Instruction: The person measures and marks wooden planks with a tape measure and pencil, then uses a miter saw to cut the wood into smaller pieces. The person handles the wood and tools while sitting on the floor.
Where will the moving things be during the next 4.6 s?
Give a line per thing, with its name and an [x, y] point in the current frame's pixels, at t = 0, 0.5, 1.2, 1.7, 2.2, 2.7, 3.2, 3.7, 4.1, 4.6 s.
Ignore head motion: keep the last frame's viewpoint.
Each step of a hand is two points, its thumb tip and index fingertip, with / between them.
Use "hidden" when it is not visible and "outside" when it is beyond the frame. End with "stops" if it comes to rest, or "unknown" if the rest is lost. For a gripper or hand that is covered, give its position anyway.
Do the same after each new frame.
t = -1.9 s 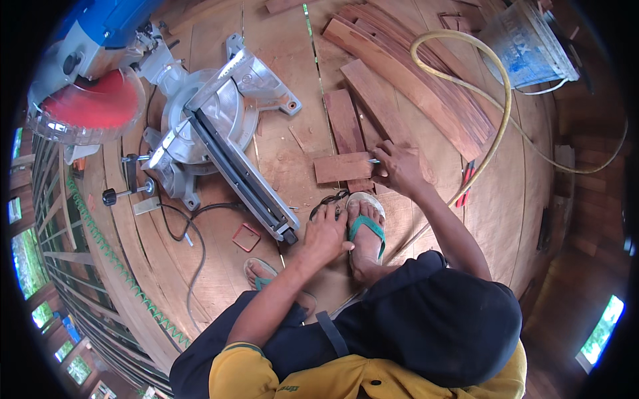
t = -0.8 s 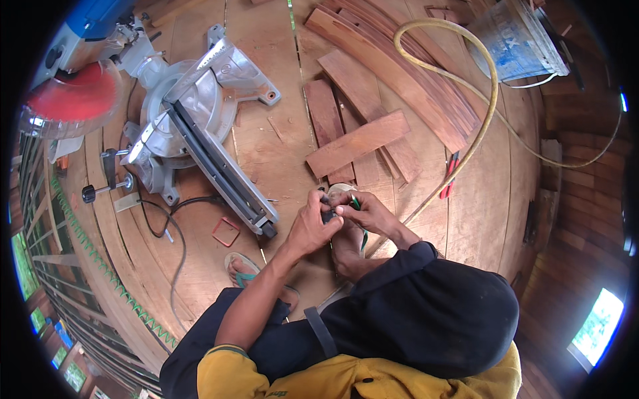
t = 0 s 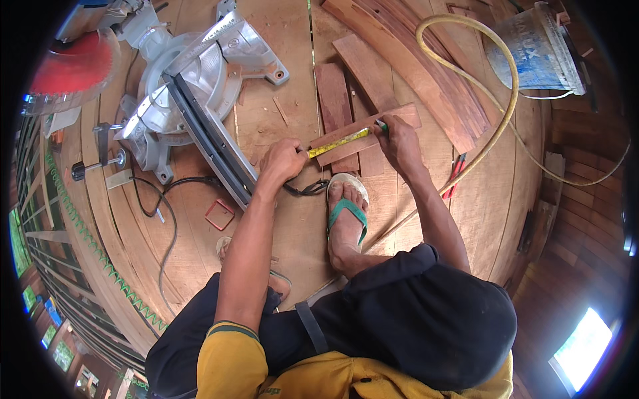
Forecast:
tape measure with yellow blade: [298, 157] [301, 155] [305, 164] stops
green pencil: [381, 126] [383, 124] [424, 145] [409, 154] [404, 150] [395, 153] stops
left hand: [305, 154]/[297, 154] [306, 153]/[300, 151] [312, 161]/[302, 161] stops
right hand: [374, 128]/[379, 121] [374, 127]/[380, 122] [418, 140]/[411, 128] [391, 142]/[388, 135] [385, 143]/[386, 136] stops

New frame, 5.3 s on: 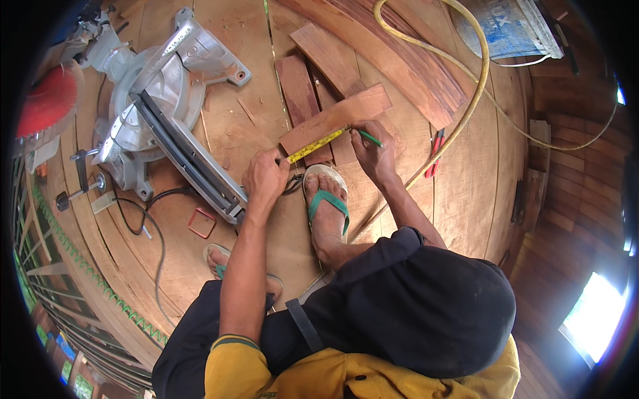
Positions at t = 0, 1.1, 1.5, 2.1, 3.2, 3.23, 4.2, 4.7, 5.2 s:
tape measure with yellow blade: [279, 163] [238, 184] [235, 184] [240, 180] [266, 198] [266, 199] [223, 191] [257, 162] [253, 162]
green pencil: [368, 137] [303, 156] [367, 119] [377, 136] [369, 104] [367, 101] [364, 134] [400, 154] [369, 149]
short reddish-brown plank: [335, 120] [288, 140] [299, 156] stops
brown wood-grain plank: [332, 66] [332, 66] [344, 79] [327, 107] [332, 106] [332, 104] [350, 125] stops
left hand: [286, 160]/[277, 161] [236, 151]/[237, 160] [233, 153]/[236, 158] [228, 150]/[232, 151] [263, 164]/[263, 164] [261, 166]/[262, 164] [222, 157]/[226, 164] [264, 156]/[262, 153] [264, 152]/[262, 151]
right hand: [353, 132]/[354, 125] [295, 157]/[317, 133] [350, 119]/[373, 94] [367, 135]/[373, 104] [339, 90]/[323, 98] [340, 87]/[323, 93] [351, 128]/[340, 138] [382, 142]/[375, 141] [348, 142]/[348, 136]

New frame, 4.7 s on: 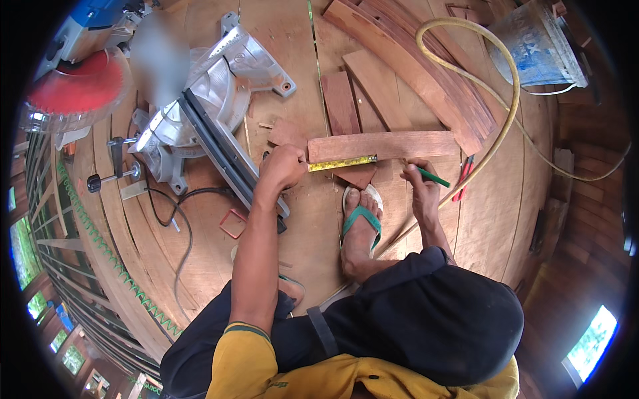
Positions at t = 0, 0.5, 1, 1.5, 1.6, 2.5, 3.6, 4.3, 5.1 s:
green pencil: [431, 177] [403, 170] [403, 168] [398, 168] [396, 168] [396, 165] [394, 163] stops
right hand: [416, 164]/[409, 162] [384, 162]/[384, 155] stops

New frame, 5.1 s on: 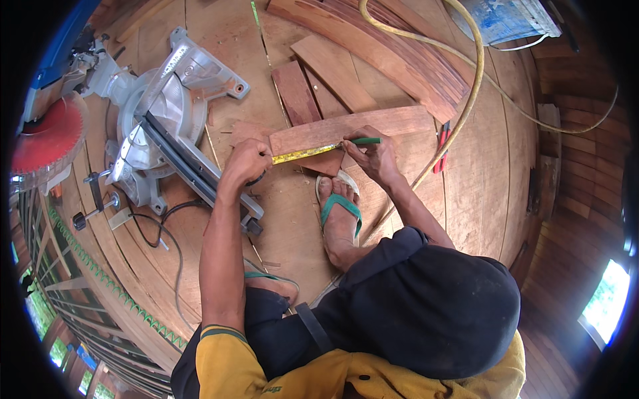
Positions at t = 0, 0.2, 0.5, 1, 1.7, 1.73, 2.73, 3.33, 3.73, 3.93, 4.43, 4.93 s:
tape measure with yellow blade: [259, 172] [258, 171] [256, 172] [191, 233] [88, 328] [79, 336] [133, 286] [199, 217] [208, 232] [201, 228] [194, 221] [254, 191]
green pencil: [364, 141] [363, 139] [380, 133] [371, 131] [325, 139] [332, 140] [317, 157] [361, 128] [335, 143] [341, 142] [336, 143] [400, 142]
brown wood-grain plank: [351, 129] [351, 129] [351, 129] [323, 117] [289, 134] [288, 133] [192, 248] stops
light tan plank: [334, 74] [334, 74] [334, 74] [334, 74] [334, 74] [334, 74] [334, 74] [330, 121] [340, 115] [342, 131] [336, 134] [334, 133]
left hand: [267, 160]/[266, 161] [267, 160]/[266, 161] [263, 160]/[264, 160] [189, 205]/[195, 202] [74, 300]/[74, 289] [62, 310]/[62, 299] [130, 259]/[137, 260] [198, 190]/[207, 190] [210, 200]/[217, 199] [202, 197]/[210, 196] [193, 192]/[199, 192] [260, 177]/[260, 179]
right hand: [347, 145]/[348, 139] [347, 145]/[348, 140] [360, 138]/[359, 133] [366, 144]/[372, 118] [324, 162]/[329, 131] [328, 163]/[333, 133] [317, 161]/[319, 138] [336, 137]/[335, 144] [313, 141]/[307, 151] [321, 139]/[313, 150] [317, 143]/[311, 154] [382, 134]/[371, 136]

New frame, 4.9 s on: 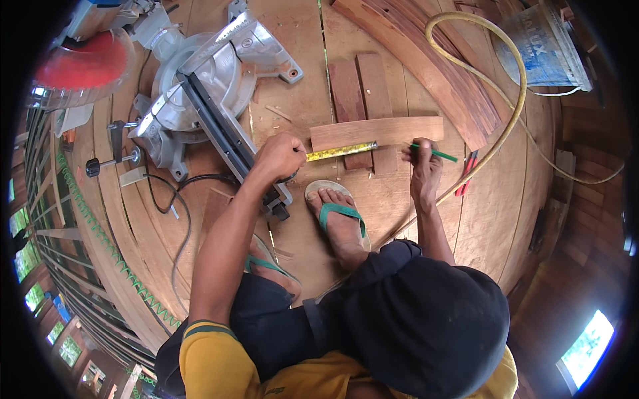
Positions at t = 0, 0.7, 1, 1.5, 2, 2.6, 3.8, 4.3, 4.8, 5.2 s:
tape measure with yellow blade: [290, 170] [294, 161] [295, 161] [294, 162] [293, 161] [295, 161] [295, 160] [307, 180] [182, 330] hidden
green pencil: [436, 153] [404, 150] [396, 145] [399, 145] [399, 145] [397, 140] [398, 139] [432, 140] [404, 126] [423, 160]
light tan plank: [376, 133] [376, 133] [376, 133] [376, 133] [376, 133] [376, 133] [376, 133] [376, 133] [376, 128] [377, 164]
left hand: [300, 157]/[298, 159] [303, 153]/[302, 153] [302, 153]/[301, 152] [304, 153]/[304, 153] [304, 152]/[304, 153] [300, 152]/[300, 154] [301, 151]/[301, 153] [310, 179]/[308, 176] [213, 298]/[211, 304] [271, 249]/[265, 245]
right hand: [422, 142]/[410, 142] [386, 145]/[389, 141] [382, 145]/[387, 141] [381, 144]/[387, 142] [381, 145]/[386, 143] [380, 143]/[386, 141] [380, 142]/[384, 141] [416, 139]/[413, 137] [400, 144]/[399, 111] [412, 177]/[417, 153]

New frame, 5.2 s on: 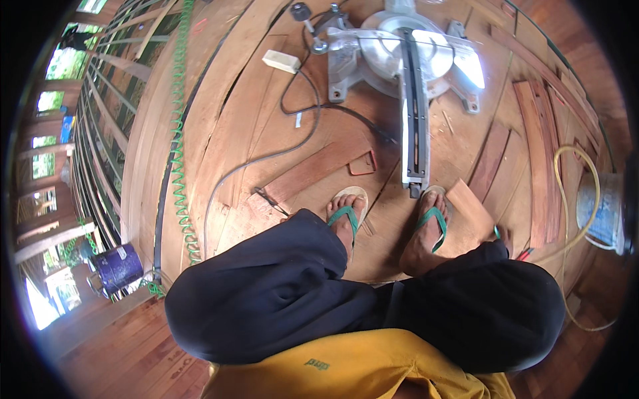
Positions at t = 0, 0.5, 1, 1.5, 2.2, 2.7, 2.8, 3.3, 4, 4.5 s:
green pencil: [497, 232] [485, 248] [480, 176] [508, 152] [433, 150] [457, 103] [492, 101] [438, 142] stops
brown wood-grain plank: [304, 174] [307, 170] [270, 167] [367, 121] [406, 110] [448, 99] [469, 91] [442, 140] stops
light tan plank: [473, 211] [475, 225] stops
dark red plank: [489, 162] [489, 162] [489, 162] [504, 153] [398, 137] [422, 128] stops
left hand: [345, 216]/[344, 209] [358, 214]/[357, 193] [292, 214]/[285, 191] [312, 157]/[302, 116] [356, 138]/[353, 102] [403, 104]/[408, 54] [373, 83]/[357, 39] [344, 141]/[346, 135] [373, 146]/[364, 136] [379, 137]/[371, 125]
right hand: [481, 240]/[496, 225] [469, 254]/[487, 245] [466, 185]/[486, 184] [487, 156]/[506, 156] [435, 152]/[432, 129] [456, 121]/[460, 76] [480, 123]/[489, 81] [442, 160]/[442, 124] stops

